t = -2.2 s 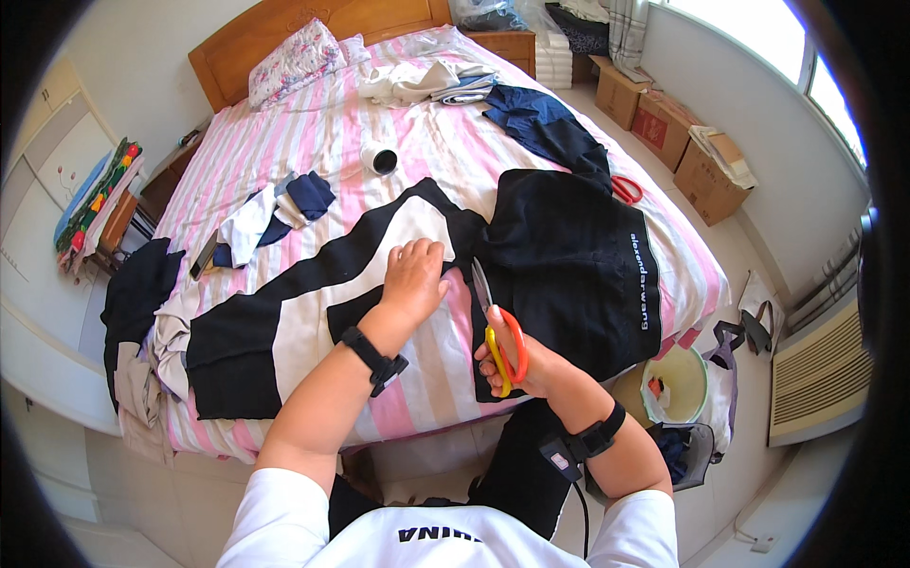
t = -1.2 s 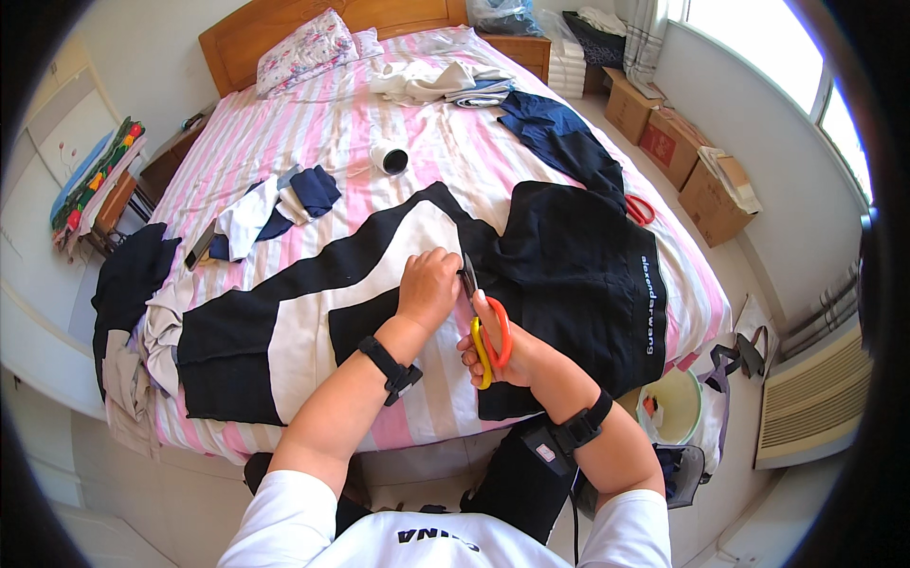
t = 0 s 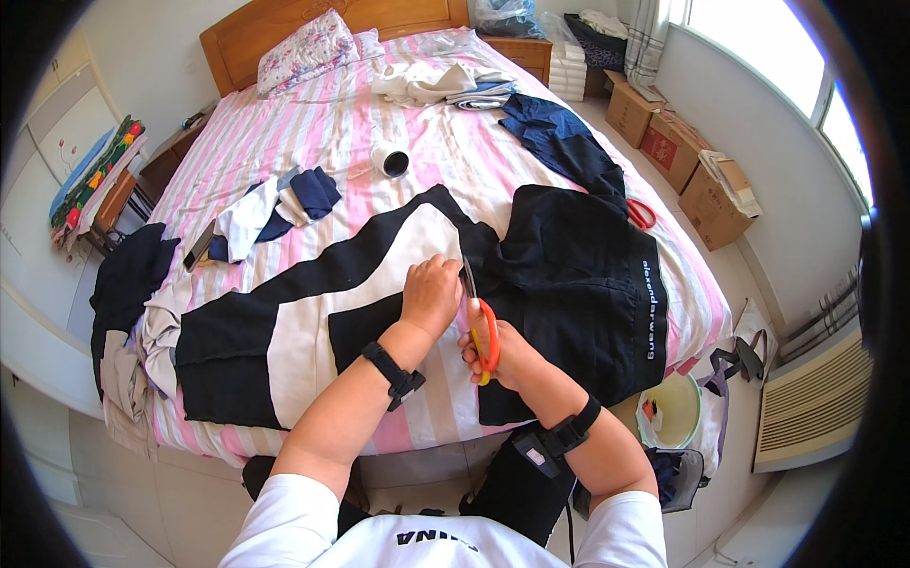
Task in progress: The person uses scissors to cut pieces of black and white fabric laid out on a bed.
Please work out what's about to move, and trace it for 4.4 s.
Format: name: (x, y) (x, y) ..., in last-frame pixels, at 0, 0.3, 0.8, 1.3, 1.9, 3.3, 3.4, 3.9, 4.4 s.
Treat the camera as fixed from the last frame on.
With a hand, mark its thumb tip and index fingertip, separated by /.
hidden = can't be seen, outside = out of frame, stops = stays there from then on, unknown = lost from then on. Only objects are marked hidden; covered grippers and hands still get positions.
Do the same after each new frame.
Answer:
scissors with orange and yellow handles: (478, 317) (479, 308) (475, 293) (476, 296) (478, 283) (480, 276) (480, 275) (475, 255) (472, 251)
right hand: (473, 297)/(465, 346) (476, 286)/(465, 343) (471, 273)/(465, 325) (470, 279)/(470, 328) (475, 255)/(464, 315) (476, 254)/(466, 312) (478, 251)/(467, 313) (470, 232)/(463, 287) (466, 229)/(466, 277)

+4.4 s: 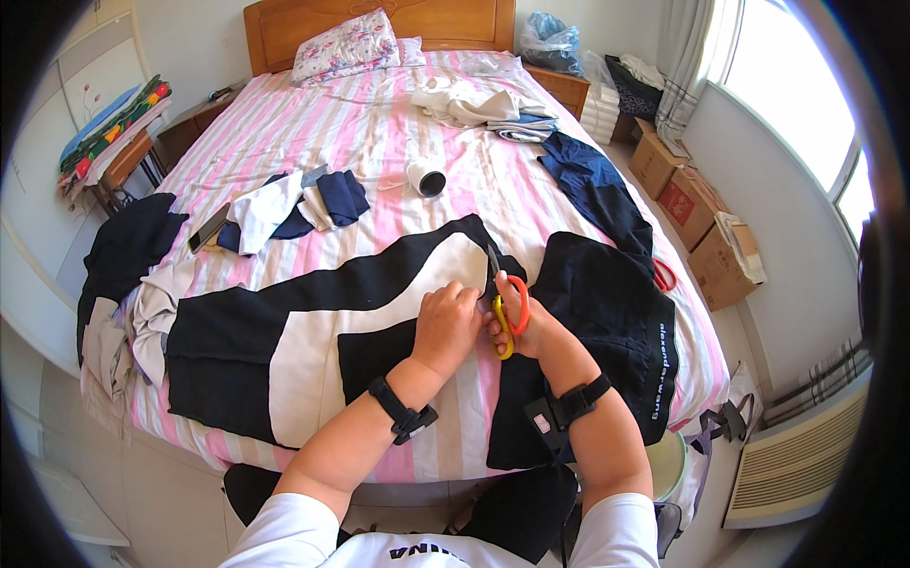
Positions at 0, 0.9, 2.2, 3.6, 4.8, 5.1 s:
scissors with orange and yellow handles: (502, 291) (513, 297) (547, 389) (528, 296) (512, 276) (512, 275)
long black fabric piece: (253, 335) (255, 336) (230, 358) (256, 331) stops
left hand: (475, 308)/(478, 295) (472, 308)/(476, 295) (445, 422)/(441, 402) (473, 276)/(469, 267) (484, 273)/(482, 261) (484, 274)/(481, 259)
right hand: (501, 268)/(491, 317) (505, 281)/(510, 327) (550, 384)/(527, 418) (525, 273)/(520, 334) (502, 257)/(516, 312) (500, 259)/(521, 309)

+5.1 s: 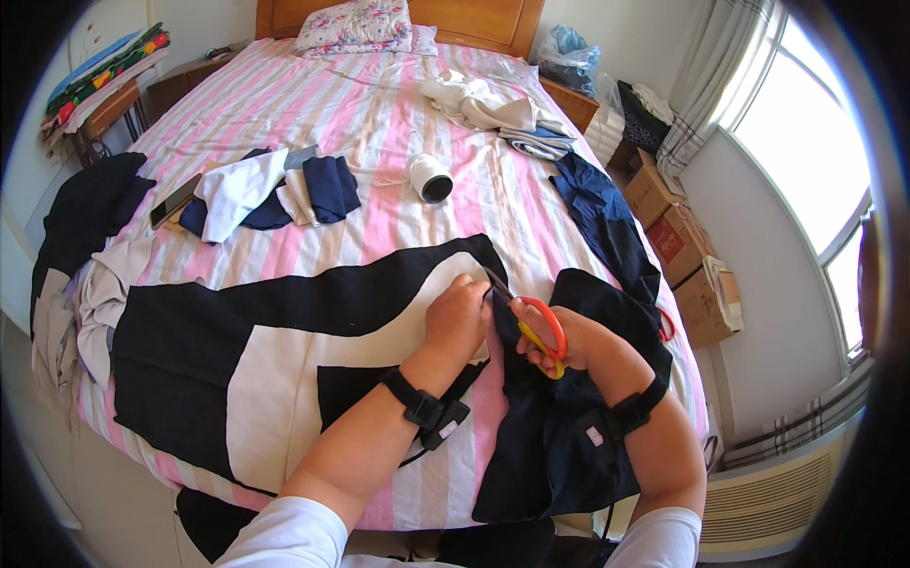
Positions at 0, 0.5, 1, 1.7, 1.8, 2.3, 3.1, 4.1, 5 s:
scissors with orange and yellow handles: (523, 315) (526, 316) (533, 315) (524, 300) (524, 300) (519, 297) (518, 295) (524, 296) (512, 284)
left hand: (486, 304)/(485, 287) (482, 301)/(483, 285) (480, 299)/(482, 283) (482, 299)/(483, 281) (482, 299)/(483, 281) (486, 296)/(485, 283) (486, 296)/(484, 282) (480, 295)/(481, 280) (469, 289)/(469, 278)
right hand: (515, 296)/(526, 352) (516, 301)/(529, 353) (529, 288)/(524, 356) (521, 271)/(515, 339) (521, 273)/(514, 340) (516, 270)/(509, 335) (510, 277)/(517, 329) (521, 269)/(519, 336) (505, 260)/(502, 323)

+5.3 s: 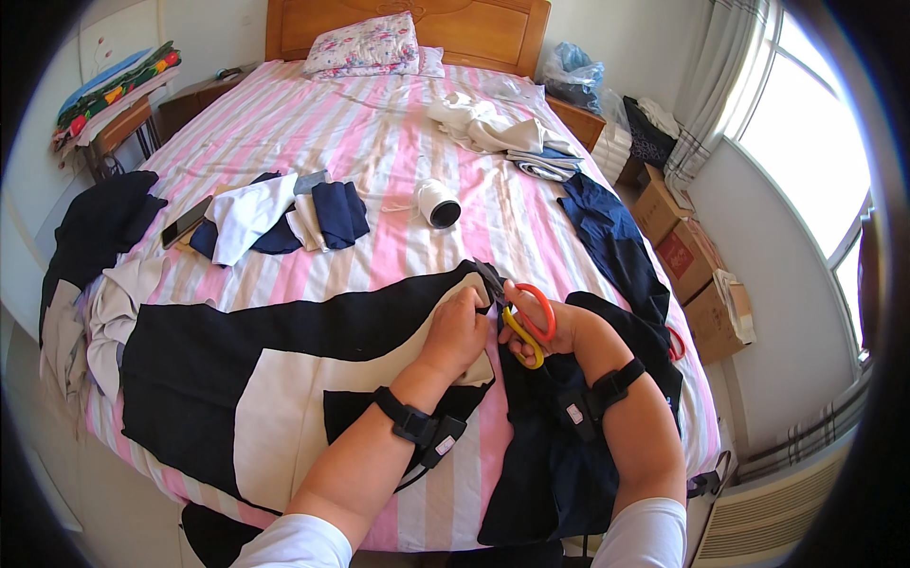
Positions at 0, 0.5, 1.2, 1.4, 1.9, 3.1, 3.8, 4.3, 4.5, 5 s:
scissors with orange and yellow handles: (516, 305) (520, 301) (523, 303) (518, 298) (513, 288) (593, 441) outside outside (281, 560) (271, 544)
long black fabric piece: (223, 358) (222, 359) (224, 359) (223, 359) (222, 358) (187, 385) (186, 399) (174, 409) stops
left hand: (481, 313)/(478, 305) (481, 311)/(478, 304) (479, 311)/(478, 301) (481, 312)/(480, 301) (482, 310)/(479, 300) (262, 422)/(259, 408) (241, 470)/(243, 485) (244, 487)/(248, 489) stops
right hand: (510, 281)/(507, 343) (513, 280)/(520, 337) (517, 280)/(518, 339) (514, 274)/(510, 337) (508, 267)/(511, 320) (581, 457)/(594, 470) outside outside (273, 562)/outside (263, 545)/(269, 557)

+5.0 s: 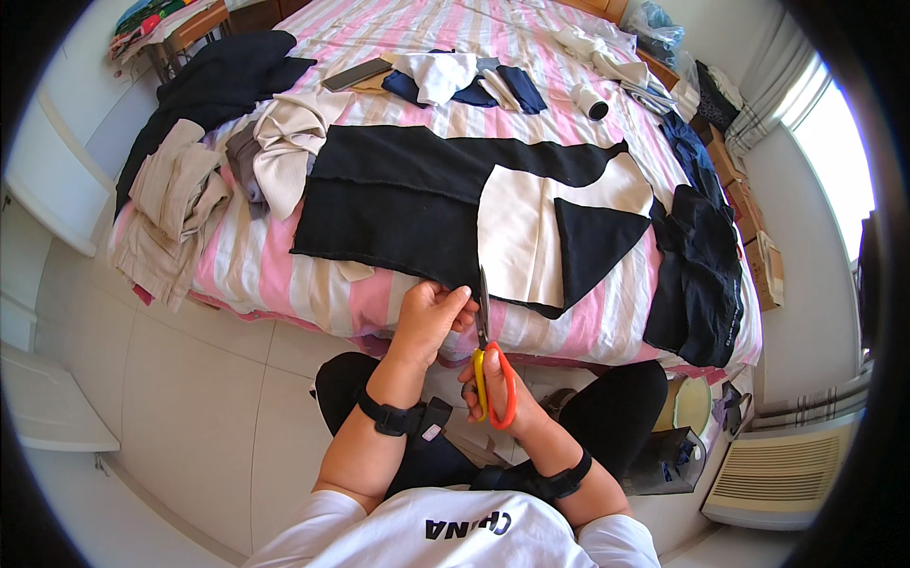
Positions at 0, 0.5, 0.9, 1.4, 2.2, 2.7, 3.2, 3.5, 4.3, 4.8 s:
scissors with orange and yellow handles: (486, 352) (486, 354) (490, 348) (489, 336) (486, 324) (484, 308) (482, 305) (483, 306) (487, 278) (485, 270)
long black fabric piece: (421, 200) (420, 200) (420, 199) (423, 197) (425, 193) (428, 188) (425, 187) (427, 186) (432, 180) (433, 181)
left hand: (465, 288)/(467, 293) (465, 288)/(465, 294) (464, 287)/(464, 295) (463, 289)/(464, 298) (456, 275)/(458, 287) (459, 281)/(459, 291) (457, 281)/(459, 289) (453, 273)/(456, 282) (445, 260)/(450, 268) (434, 249)/(435, 259)
right hand: (491, 346)/(462, 381) (483, 353)/(467, 386) (505, 337)/(464, 382) (500, 323)/(465, 369) (502, 307)/(456, 361) (500, 283)/(453, 337) (494, 290)/(460, 334) (494, 292)/(463, 338) (502, 253)/(452, 308) (503, 247)/(456, 304)

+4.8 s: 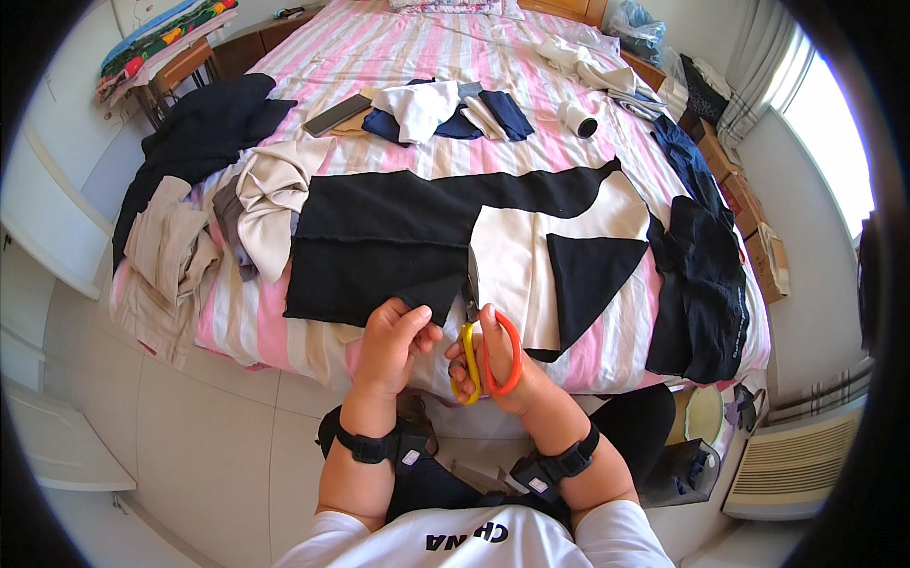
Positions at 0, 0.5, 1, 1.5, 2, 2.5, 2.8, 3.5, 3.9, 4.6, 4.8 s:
scissors with orange and yellow handles: (478, 322) (478, 323) (476, 329) (471, 300) (470, 291) (466, 289) (460, 291) (467, 270) (464, 267) (463, 264) (469, 254)
long black fabric piece: (415, 240) (416, 239) (417, 238) (417, 236) (418, 235) (417, 235) (413, 236) (413, 216) stops
left hand: (423, 307)/(426, 315) (422, 309)/(429, 312) (408, 297)/(415, 304) (409, 295)/(419, 300) (414, 304)/(425, 308) (409, 306)/(425, 303) (404, 304)/(417, 298) (393, 255)/(400, 262) (385, 265)/(398, 262) (372, 261)/(388, 267) (374, 263)/(389, 265)
right hand: (494, 299)/(451, 357) (493, 303)/(456, 355) (491, 310)/(449, 360) (484, 278)/(441, 330) (484, 267)/(439, 320) (479, 266)/(439, 316) (470, 271)/(438, 317) (482, 252)/(432, 296) (478, 248)/(431, 289) (483, 243)/(430, 285) (485, 231)/(433, 273)

